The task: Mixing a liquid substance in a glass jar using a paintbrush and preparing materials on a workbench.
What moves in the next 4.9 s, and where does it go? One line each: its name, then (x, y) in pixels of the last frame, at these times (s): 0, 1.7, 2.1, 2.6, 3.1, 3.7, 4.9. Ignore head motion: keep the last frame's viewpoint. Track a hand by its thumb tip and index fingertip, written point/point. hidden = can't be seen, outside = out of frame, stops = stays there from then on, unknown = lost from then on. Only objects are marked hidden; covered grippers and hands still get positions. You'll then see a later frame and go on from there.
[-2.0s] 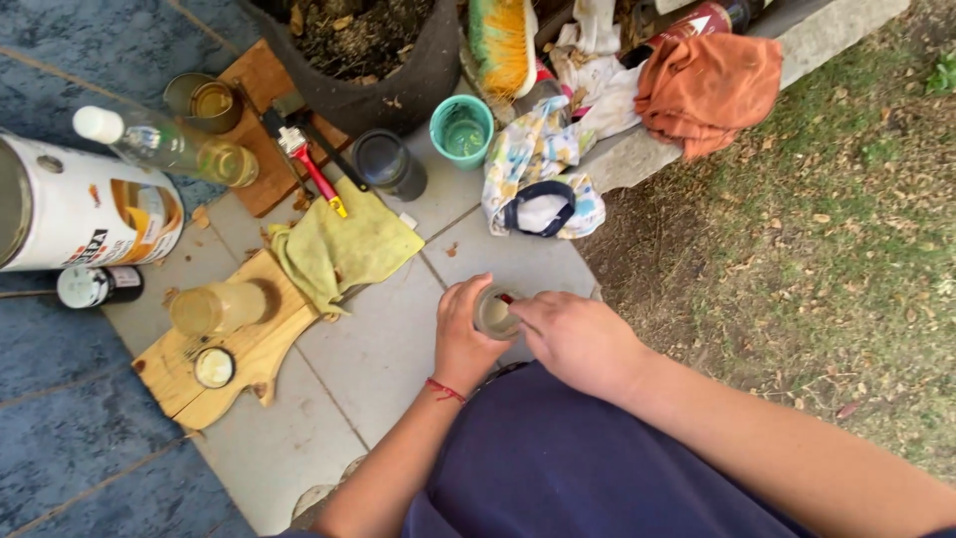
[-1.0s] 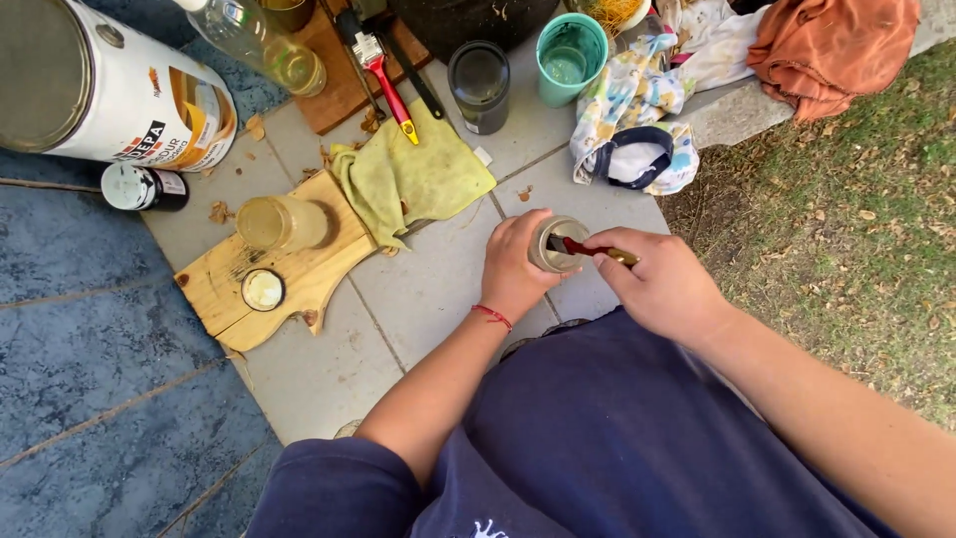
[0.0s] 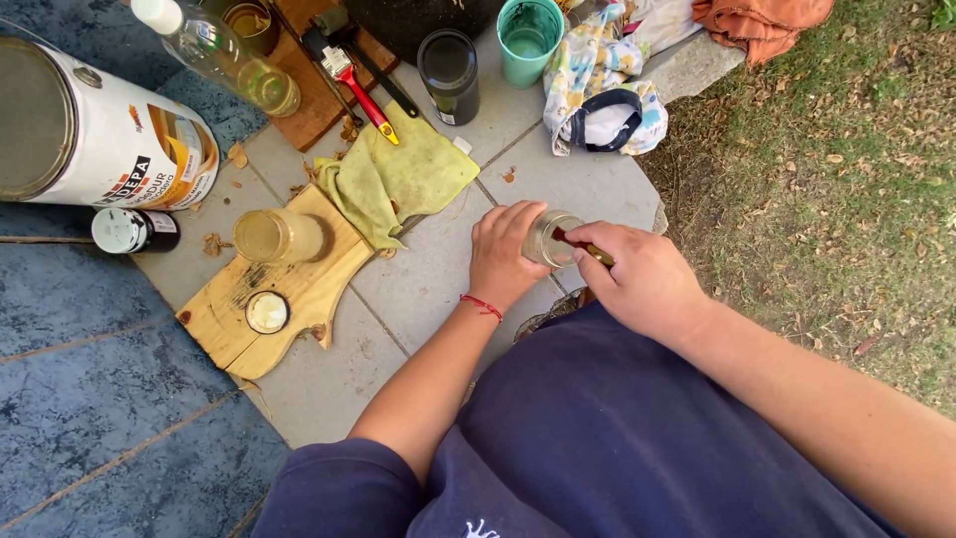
clear glass jar: (553, 239) hidden hidden (594, 175) stops
red-handled paintbrush with black bristles: (575, 244) outside outside outside outside (942, 24) outside
orange cloth: (759, 21) (759, 21) (759, 21) outside outside (796, 18) outside
right hand: (580, 256)/(570, 241) outside outside outside outside (908, 49)/(921, 47) outside

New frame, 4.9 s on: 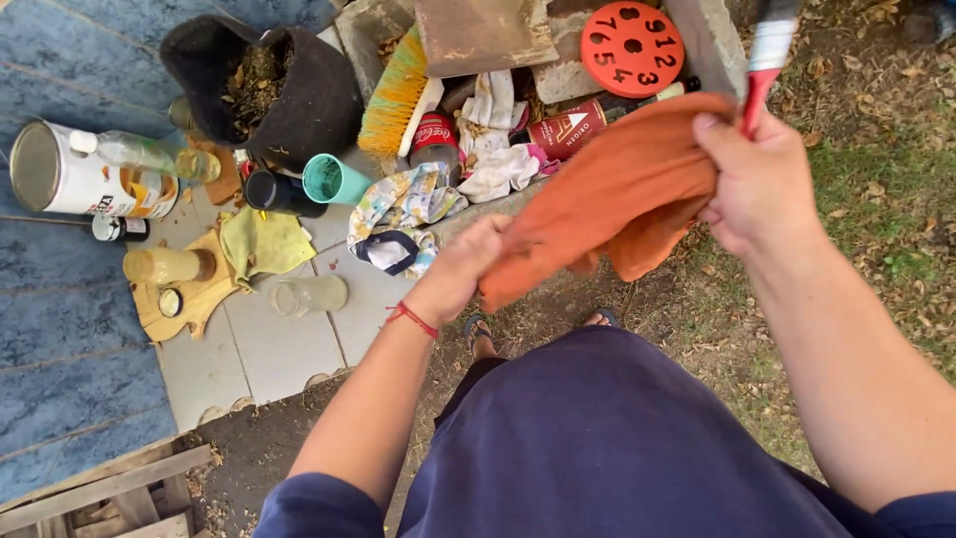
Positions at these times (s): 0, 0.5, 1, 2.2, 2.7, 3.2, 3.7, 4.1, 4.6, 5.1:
red-handled paintbrush with black bristles: (762, 82) (806, 106) (896, 128) hidden (574, 274) (573, 290) (568, 275) (564, 262) (573, 273) (575, 264)
orange cloth: (615, 191) (590, 218) (672, 215) (585, 216) (599, 241) (550, 233) (591, 221) (583, 218) (579, 213) (565, 219)
left hand: (507, 246)/(521, 247) (372, 227)/(495, 183) (515, 313)/(535, 297) (566, 228)/(571, 217) (569, 207)/(562, 215) (516, 183)/(516, 202) (580, 224)/(575, 212) (517, 183)/(529, 181) (531, 225)/(525, 195) (530, 194)/(543, 195)
right hand: (701, 118)/(696, 125) (750, 141)/(750, 148) (819, 148)/(829, 160) (580, 266)/(568, 309) (573, 278)/(577, 304) (582, 300)/(579, 319) (577, 278)/(578, 307) (573, 275)/(575, 292) (573, 278)/(577, 295) (570, 269)/(579, 277)

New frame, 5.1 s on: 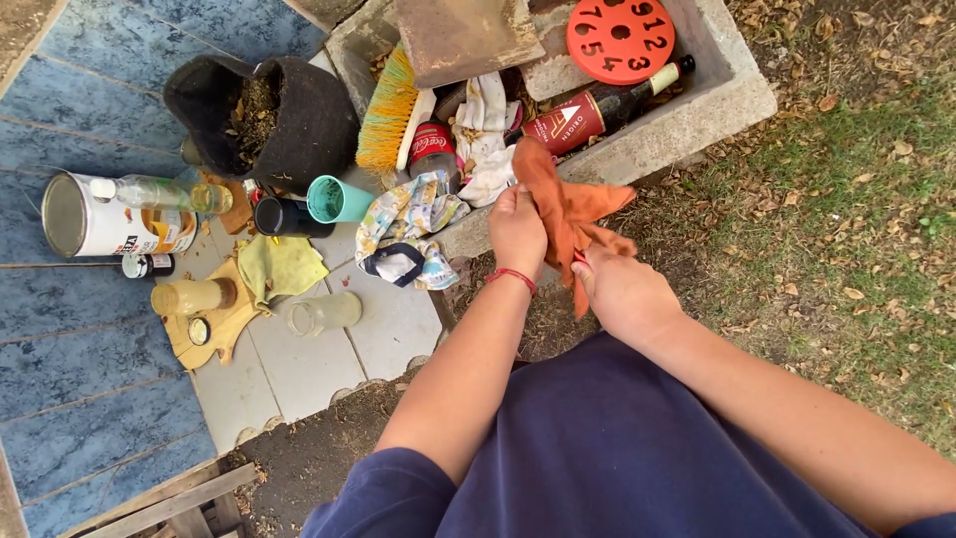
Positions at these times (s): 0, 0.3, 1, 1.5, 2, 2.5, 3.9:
red-handled paintbrush with black bristles: (580, 259) (590, 251) (615, 234) (633, 223) (795, 98) (708, 128) (643, 70)
orange cloth: (568, 214) (573, 210) (591, 210) (562, 210) (467, 240) (491, 313) (523, 312)
left hand: (528, 192)/(541, 192) (546, 208)/(556, 195) (547, 202)/(564, 199) (500, 205)/(509, 197) (414, 265)/(420, 253) (466, 322)/(480, 313) (496, 331)/(506, 321)
right hand: (573, 264)/(585, 271) (596, 247)/(592, 263) (588, 255)/(597, 276) (636, 236)/(648, 262) (812, 119)/(836, 135) (718, 127)/(748, 119) (658, 63)/(671, 93)

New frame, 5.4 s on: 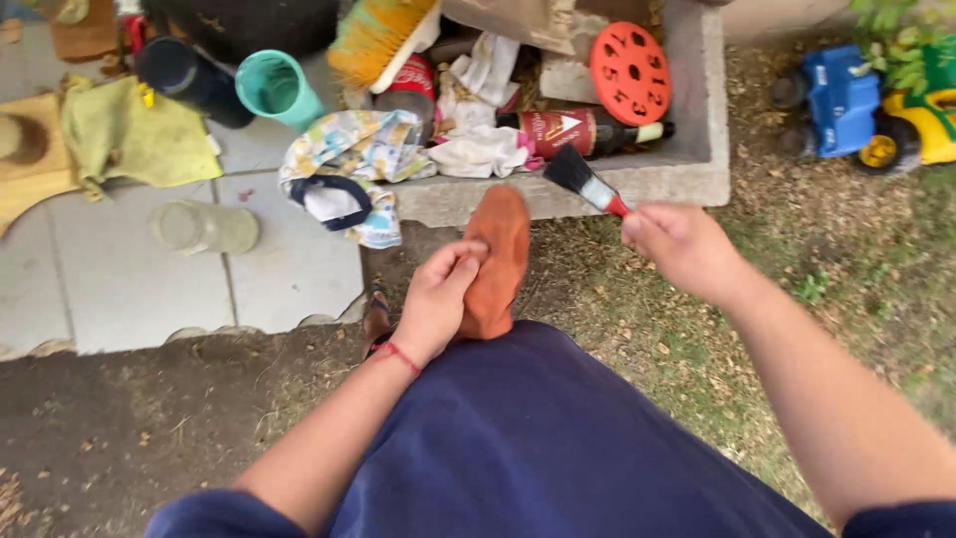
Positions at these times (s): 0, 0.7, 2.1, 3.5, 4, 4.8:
red-handled paintbrush with black bristles: (614, 205) (577, 245) (698, 172) (636, 157) (596, 271) (584, 260)
orange cloth: (494, 262) (486, 218) (477, 319) (457, 287) (446, 271) (433, 263)
left hand: (471, 259)/(484, 248) (432, 221)/(446, 197) (429, 295)/(445, 300) (410, 274)/(425, 274) (398, 256)/(414, 247) (396, 282)/(400, 272)
right hand: (631, 220)/(623, 246) (600, 262)/(597, 244) (700, 198)/(716, 201) (660, 185)/(654, 172) (637, 277)/(626, 267) (600, 311)/(580, 292)

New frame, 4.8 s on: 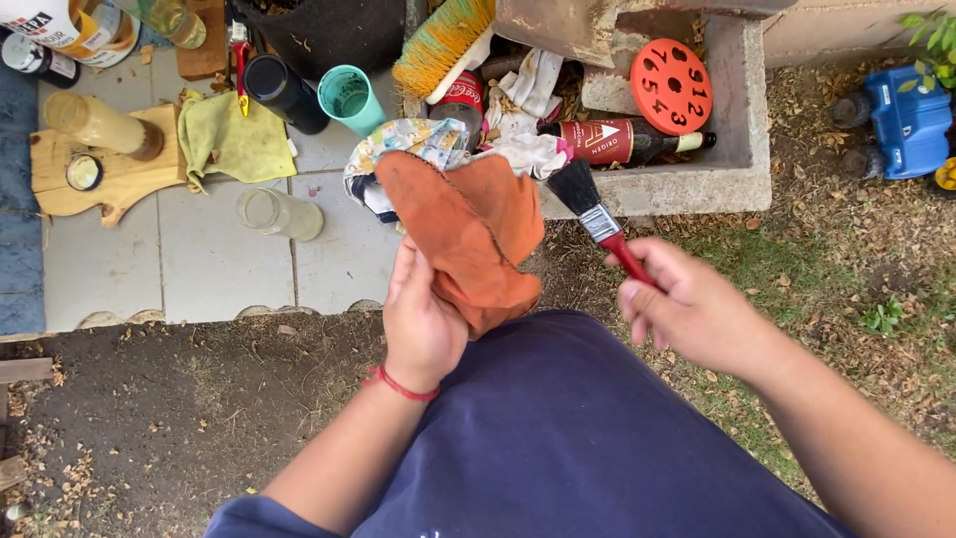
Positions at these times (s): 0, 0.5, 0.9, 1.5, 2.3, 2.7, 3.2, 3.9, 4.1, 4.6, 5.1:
red-handled paintbrush with black bristles: (612, 242) (563, 291) (572, 296) (570, 308) (547, 290) (538, 272) (545, 292) (531, 301) (521, 287) (530, 294) (523, 279)
orange cloth: (471, 236) (480, 203) (546, 247) (559, 227) (535, 227) (529, 210) (524, 206) (435, 207) (448, 205) (485, 216) (432, 217)
left hand: (438, 251)/(441, 244) (396, 202)/(414, 196) (501, 274)/(530, 257) (516, 254)/(534, 278) (513, 252)/(504, 283) (483, 216)/(491, 267) (509, 257)/(510, 267) (397, 235)/(431, 236) (421, 259)/(459, 266) (463, 262)/(491, 273) (395, 231)/(423, 215)
right hand: (627, 290)/(608, 273) (581, 323)/(553, 321) (586, 338)/(559, 327) (570, 343)/(570, 302) (562, 335)/(552, 297) (544, 317)/(526, 317) (548, 329)/(529, 311) (550, 334)/(515, 314) (549, 318)/(517, 320) (547, 319)/(521, 323) (544, 307)/(517, 307)

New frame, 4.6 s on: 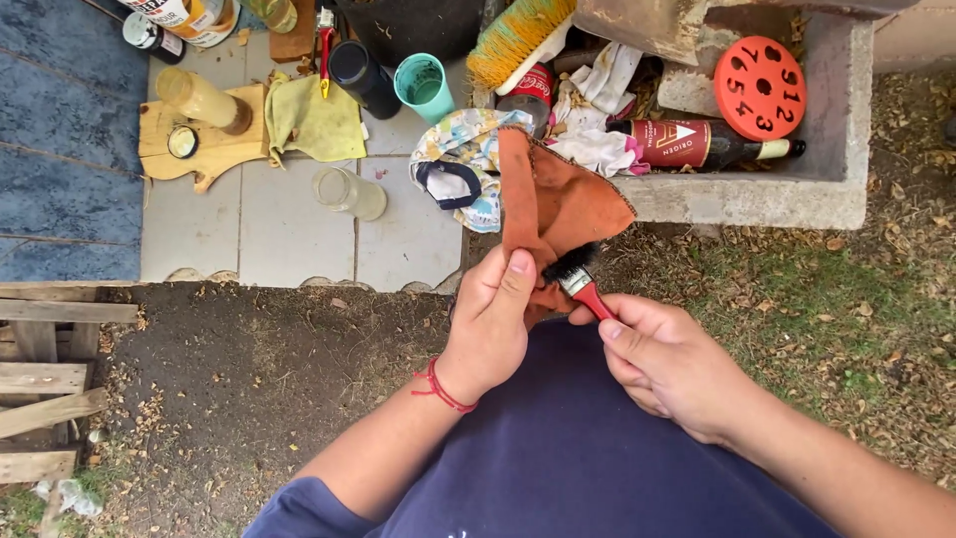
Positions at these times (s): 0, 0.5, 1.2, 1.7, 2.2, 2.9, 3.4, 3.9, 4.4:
clear glass jar: (350, 193) (350, 193) (350, 193) (350, 193) (350, 193) (350, 193) (270, 145) (137, 89) (79, 100)
red-handled paintbrush with black bristles: (587, 296) (583, 280) (561, 300) (507, 302) (366, 269) (328, 230) (287, 266) (160, 240) (89, 150)
orange cloth: (556, 214) (498, 210) (288, 317) (145, 270) (221, 220) (204, 226) stops
left hand: (526, 257)/(551, 270) (459, 221)/(487, 208) (241, 347)/(249, 358) (71, 279)/(120, 288) (218, 183)/(234, 196) (351, 243)/(351, 176) (296, 166)/(274, 107) (179, 82)/(112, 24) (102, 77)/(56, 30)
right hand: (602, 323)/(575, 324) (601, 310)/(573, 307) (587, 320)/(576, 284) (519, 312)/(502, 335) (356, 270)/(359, 283) (315, 288)/(322, 266) (244, 348)/(283, 305) (109, 334)/(140, 288) (77, 201)/(83, 171)

